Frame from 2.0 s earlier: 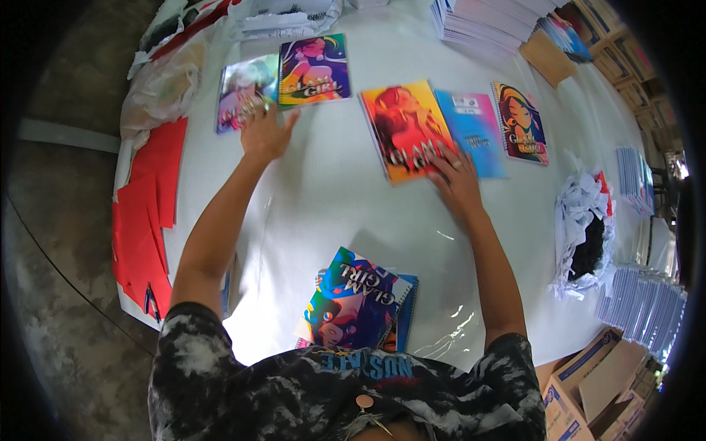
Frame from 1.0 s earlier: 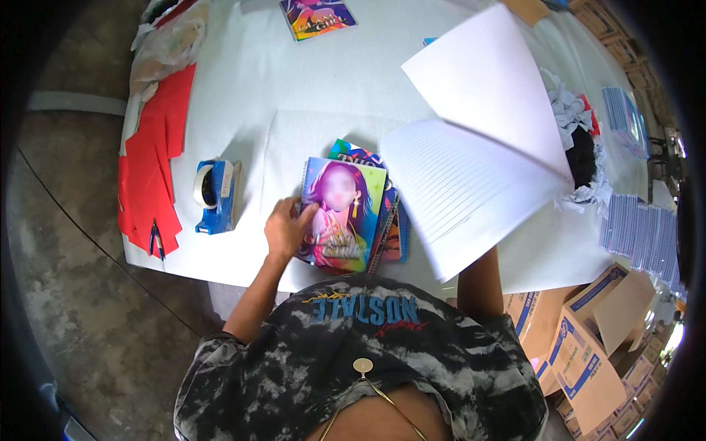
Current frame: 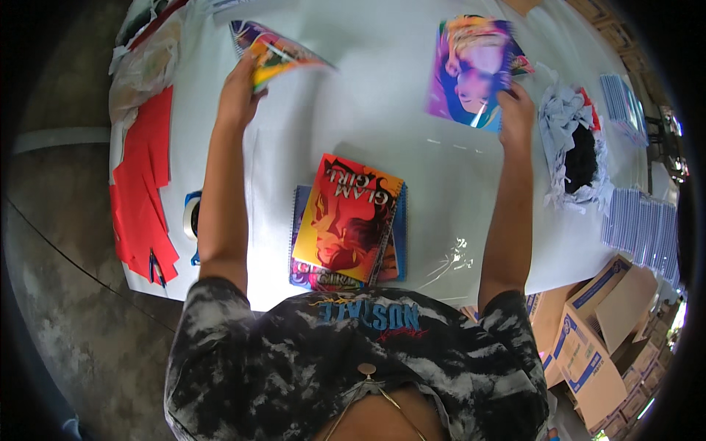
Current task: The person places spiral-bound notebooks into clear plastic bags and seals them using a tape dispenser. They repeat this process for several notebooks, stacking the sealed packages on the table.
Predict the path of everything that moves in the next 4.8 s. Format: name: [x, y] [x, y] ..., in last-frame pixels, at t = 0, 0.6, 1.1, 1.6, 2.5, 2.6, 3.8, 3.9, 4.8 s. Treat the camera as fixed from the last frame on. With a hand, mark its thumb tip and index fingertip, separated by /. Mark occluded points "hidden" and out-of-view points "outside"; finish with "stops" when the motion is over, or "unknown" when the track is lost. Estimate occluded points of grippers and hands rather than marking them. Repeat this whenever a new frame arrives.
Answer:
stack of spiral notebooks: [349, 240] [349, 240] [349, 240] [349, 240] [351, 278] [355, 273] [361, 210] [360, 210] [359, 231]
purple and rainbow Glam Girl notebook: [278, 54] [298, 206] [297, 208] hidden hidden hidden hidden hidden hidden
purple notebook with blue-pink back: [472, 73] [354, 226] [354, 226] hidden hidden hidden hidden hidden hidden
orange portrait notebook with blue-pink back: [521, 61] [521, 61] [481, 39] [333, 283] [345, 339] [347, 332] [360, 221] [359, 218] [359, 231]
clear plastic wrap: [370, 209] [370, 209] [370, 209] [370, 209] [370, 209] [370, 209] [370, 209] [370, 209] [373, 285]
left hand: [250, 54]/[266, 58] [321, 250]/[300, 222] [348, 259]/[332, 226] [312, 237]/[287, 229] [315, 312]/[286, 237] [334, 305]/[302, 240] [342, 244]/[329, 226] [343, 230]/[330, 225] [282, 236]/[277, 231]
right hand: [493, 91]/[493, 80] [404, 198]/[414, 190] [477, 71]/[485, 65] [413, 240]/[444, 199] [382, 317]/[429, 239] [371, 315]/[413, 246] [377, 241]/[395, 233] [377, 228]/[392, 235] [453, 239]/[458, 228]

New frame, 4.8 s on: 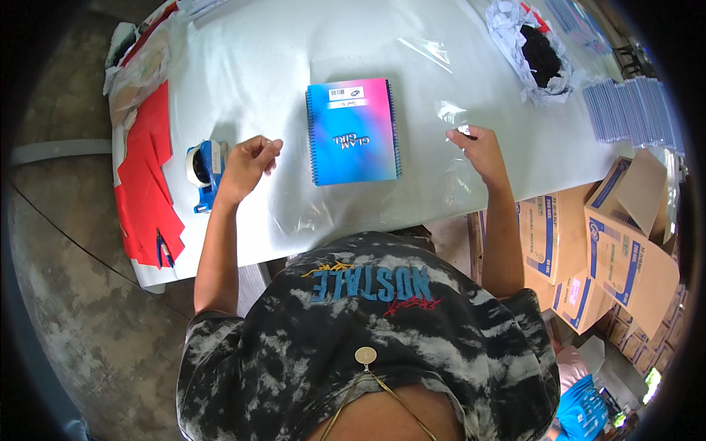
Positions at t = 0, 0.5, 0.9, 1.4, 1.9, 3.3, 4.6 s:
stack of spiral notebooks: [353, 131] [353, 131] [353, 131] [353, 131] [353, 131] [354, 137] [332, 100]
clear plastic wrap: [370, 138] [353, 135] [355, 135] [349, 136] [357, 138] [354, 140] [332, 81]
left hand: [283, 151]/[278, 153] [358, 138]/[354, 136] [358, 93]/[348, 65] [310, 68]/[300, 74] [338, 129]/[327, 103] [224, 142]/[235, 146] [345, 124]/[324, 93]
right hand: [448, 136]/[451, 131] [364, 133]/[367, 141] [342, 145]/[349, 143] unknown

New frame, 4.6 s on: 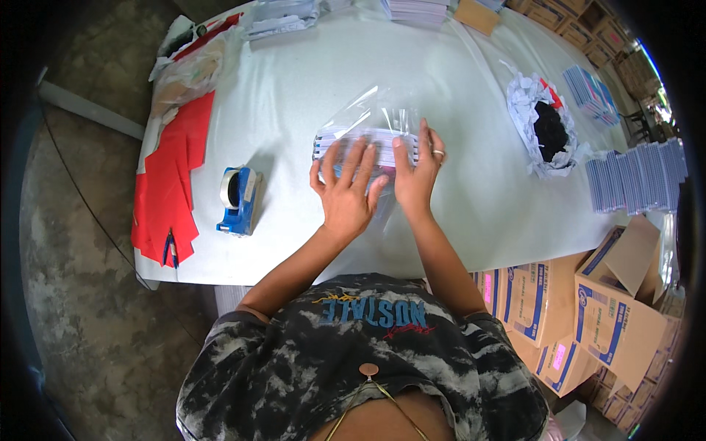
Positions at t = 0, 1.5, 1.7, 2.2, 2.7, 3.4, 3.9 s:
stack of spiral notebooks: [370, 154] [363, 159] [360, 159] [365, 155] [368, 153] [354, 161] [352, 156]
clear plastic wrap: [372, 138] [365, 166] [363, 166] [366, 160] [366, 158] [352, 147] [356, 144]
left hand: [375, 177]/[364, 146] [230, 212]/[237, 219] [215, 239]/[225, 241] [366, 169]/[369, 190] [409, 224]/[414, 227] [302, 73]/[290, 84] [318, 156]/[308, 133]
right hand: [397, 145]/[419, 126] [386, 164]/[387, 172] [388, 163]/[388, 172] [383, 168]/[383, 166] [349, 158]/[348, 110] [417, 87]/[408, 95] [337, 168]/[341, 135]

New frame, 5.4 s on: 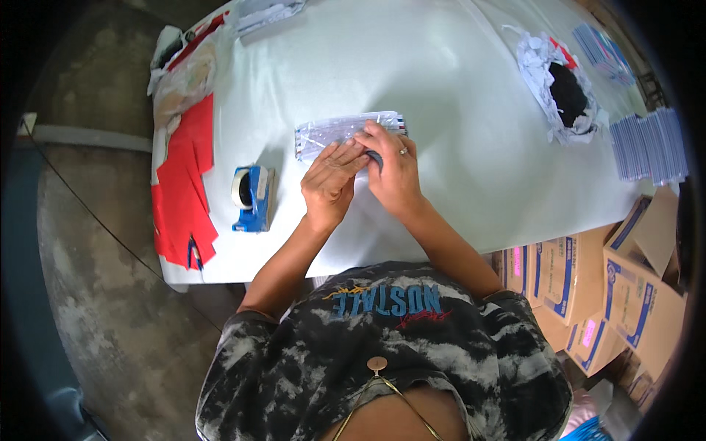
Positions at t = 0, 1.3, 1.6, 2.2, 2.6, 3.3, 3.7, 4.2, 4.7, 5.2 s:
stack of spiral notebooks: [351, 139] [354, 140] [351, 148] [393, 210] [494, 147] hidden hidden hidden hidden hidden
clear plastic wrap: [351, 137] [353, 138] [352, 148] [393, 210] [495, 148] hidden hidden hidden hidden hidden
turquoise plastic stool: hidden hidden hidden hidden hidden hidden hidden [428, 354] [428, 354] [411, 351]
left hand: [356, 163]/[363, 157] [323, 157]/[341, 178] [356, 168]/[356, 195] [362, 201]/[371, 200] [449, 160]/[447, 123] [432, 186]/[430, 163] [431, 185]/[429, 163] [432, 176]/[432, 154] [444, 169]/[445, 147] [446, 166]/[448, 143]
right hand: [370, 153]/[365, 127] [374, 152]/[369, 156] [373, 159]/[349, 141] [416, 254]/[437, 230] [485, 234]/[497, 198] unknown

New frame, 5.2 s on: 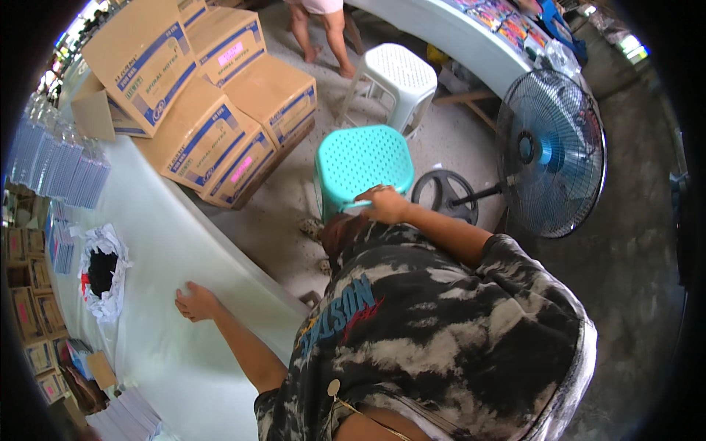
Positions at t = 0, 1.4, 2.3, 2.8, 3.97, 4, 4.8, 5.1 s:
turquoise plastic stool: [364, 168] [321, 150] stops
pedestal fan with blue blades: [541, 152] [533, 161] [549, 147] [549, 147] [545, 177] [545, 180] [597, 252] [609, 261]
left hand: [188, 284]/[178, 292] [180, 290]/[170, 299] [208, 287]/[194, 299] [215, 283]/[199, 295] [238, 275]/[221, 280] [237, 269]/[218, 276] [212, 293]/[187, 298] [206, 295]/[182, 299]
right hand: [363, 214]/[357, 199] [535, 254]/[535, 253] [605, 166]/[617, 156] [615, 160]/[625, 151] [476, 176]/[482, 189] [481, 176]/[485, 191] [526, 223]/[529, 225] [535, 201]/[536, 222]

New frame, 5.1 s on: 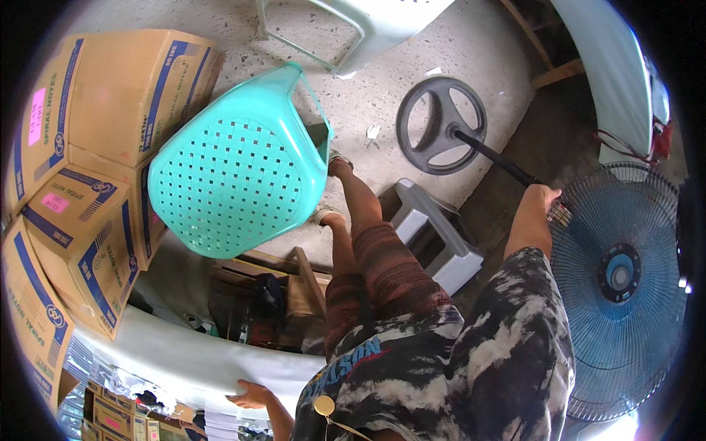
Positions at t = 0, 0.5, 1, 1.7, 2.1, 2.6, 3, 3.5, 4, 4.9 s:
pedestal fan with blue blades: [609, 273] [601, 299] [604, 257] [626, 174] hidden hidden hidden hidden hidden hidden
bundle of white, black and red scraps: [154, 404] [154, 404] [154, 404] [154, 404] [154, 404] [154, 404] [154, 404] [154, 404] [161, 390] [169, 401]
left hand: [237, 382]/[226, 396] [238, 383]/[226, 397] [241, 380]/[228, 393] [242, 369]/[229, 383] [287, 364]/[272, 369] [404, 358]/[397, 342] [294, 407]/[284, 403] [168, 397]/[180, 390] [185, 388]/[191, 391] [163, 392]/[167, 394]
right hand: [564, 190]/[557, 204] [553, 194]/[542, 205] [550, 196]/[545, 199] [502, 137]/[502, 139] [367, 149]/[355, 132] [270, 250]/[268, 240] [184, 320]/[186, 313] [121, 382]/[115, 379] [137, 367]/[134, 364] [150, 384]/[150, 377]

